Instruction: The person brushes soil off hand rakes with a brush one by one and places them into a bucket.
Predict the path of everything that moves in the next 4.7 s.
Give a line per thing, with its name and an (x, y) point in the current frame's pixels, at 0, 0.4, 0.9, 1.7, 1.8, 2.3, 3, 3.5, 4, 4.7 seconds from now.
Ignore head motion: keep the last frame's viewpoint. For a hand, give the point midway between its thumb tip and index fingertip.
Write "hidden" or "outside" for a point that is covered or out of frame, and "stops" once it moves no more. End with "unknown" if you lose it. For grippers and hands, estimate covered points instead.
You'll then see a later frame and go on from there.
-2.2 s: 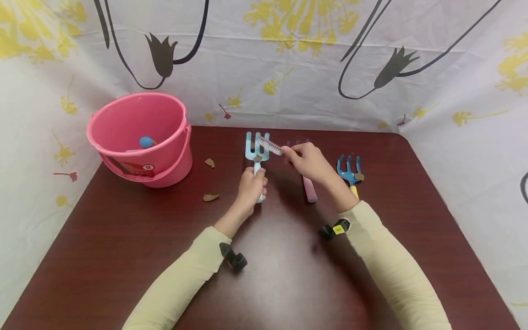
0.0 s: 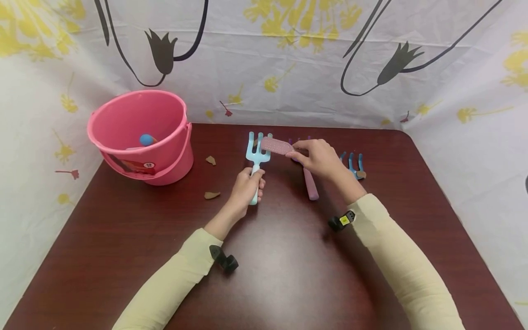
light blue hand rake: (257, 166) (251, 166) (248, 161) (242, 156) (243, 161) (245, 163) (244, 163) (243, 162) (241, 160) (234, 162)
pink scrub brush: (289, 150) (298, 149) (302, 149) (305, 140) (302, 138) (273, 145) (256, 152) (265, 147) (286, 144) (294, 143)
left hand: (267, 173) (262, 172) (257, 168) (239, 168) (239, 171) (242, 171) (240, 175) (240, 174) (238, 172) (233, 176)
right hand: (294, 151) (303, 153) (308, 153) (310, 146) (307, 144) (279, 149) (263, 155) (271, 149) (288, 146) (300, 148)

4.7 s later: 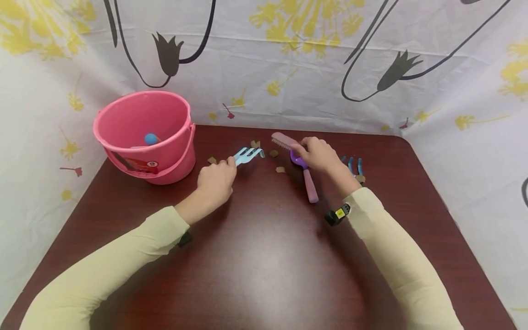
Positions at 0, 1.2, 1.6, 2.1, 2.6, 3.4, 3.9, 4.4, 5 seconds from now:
light blue hand rake: (236, 163) (231, 155) (216, 139) (175, 118) (134, 118) (153, 124) (154, 132) (147, 139) (147, 139)
pink scrub brush: (295, 146) (309, 148) (312, 148) (320, 143) (326, 139) (333, 134) (330, 137) (331, 137) (334, 134)
left hand: (234, 176) (225, 169) (212, 155) (170, 135) (130, 137) (149, 142) (147, 139) unknown
right hand: (300, 150) (318, 153) (321, 154) (329, 151) (333, 148) (340, 146) (337, 147) (339, 148) (342, 146)

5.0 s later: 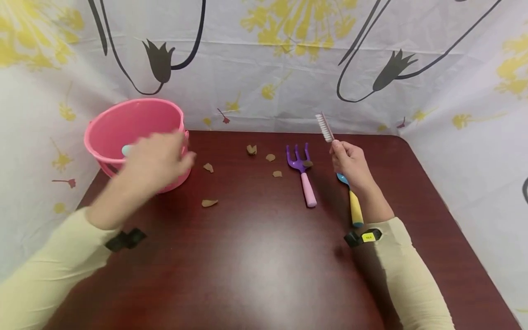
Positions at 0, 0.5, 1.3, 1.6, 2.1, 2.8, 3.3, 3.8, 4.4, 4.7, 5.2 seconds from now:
pink scrub brush: (330, 137) (335, 131) (340, 132) (341, 133) (342, 136) (342, 137) (333, 143) (296, 151) (278, 151) (274, 155) (271, 154)
purple hand rake with pink handle: (304, 174) (304, 174) (303, 171) (302, 172) (298, 170) (295, 163) (269, 160) (253, 162) (256, 163) (260, 165) (263, 165)
left hand: (195, 157) (291, 187) (315, 185) (310, 184) (311, 180) (307, 171) (282, 167) (266, 166) (269, 169) (273, 170) (276, 170)
right hand: (338, 149) (341, 144) (347, 145) (348, 146) (349, 148) (349, 149) (339, 155) (305, 158) (287, 159) (284, 162) (282, 163)

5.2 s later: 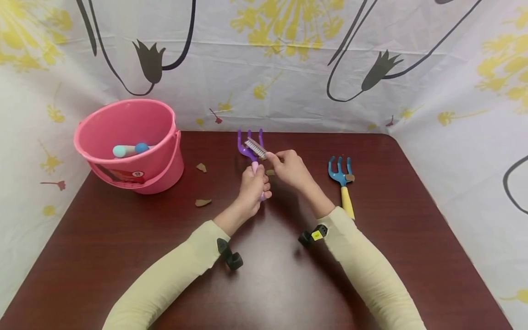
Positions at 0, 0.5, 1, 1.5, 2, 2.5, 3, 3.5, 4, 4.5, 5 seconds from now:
pink scrub brush: (263, 153) (280, 143) (268, 153) (275, 145) (270, 155) (272, 150) (281, 147) (273, 157) (284, 149) (280, 155) (283, 156)
right hand: (274, 161) (288, 151) (279, 162) (285, 153) (281, 162) (282, 156) (291, 154) (284, 163) (293, 155) (287, 157) (292, 159)

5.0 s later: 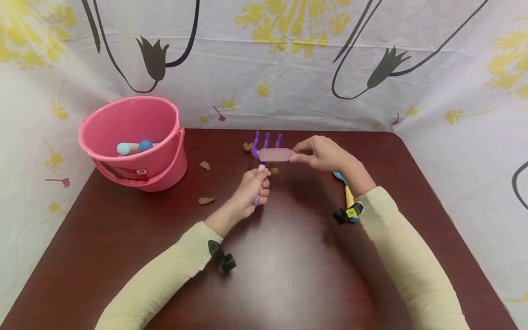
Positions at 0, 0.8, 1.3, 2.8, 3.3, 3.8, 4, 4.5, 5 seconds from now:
pink scrub brush: (287, 155) (284, 150) (292, 143) (286, 158) (297, 146) (290, 158) (291, 154) (296, 144) (298, 142)
right hand: (296, 158) (291, 153) (297, 148) (294, 162) (302, 150) (296, 161) (298, 159) (302, 149) (304, 147)

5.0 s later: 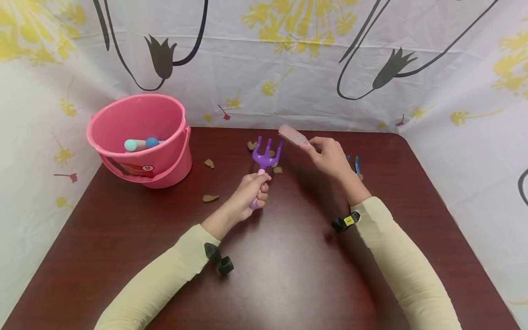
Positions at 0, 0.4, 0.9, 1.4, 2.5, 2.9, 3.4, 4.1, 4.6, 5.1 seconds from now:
pink scrub brush: (303, 142) (309, 141) (310, 142) (307, 138) (301, 138) (301, 142) (298, 138) (267, 132) (247, 147) (248, 150)
purple hand rake with pink handle: (262, 171) (259, 169) (252, 167) (249, 166) (248, 167) (248, 165) (241, 158) (238, 158) (239, 159) (238, 163)
left hand: (274, 178) (270, 177) (264, 174) (258, 169) (258, 170) (258, 171) (248, 166) (240, 165) stops
right hand: (309, 146) (313, 147) (316, 149) (313, 148) (308, 148) (308, 151) (305, 148) (276, 140) (255, 151) (255, 152)

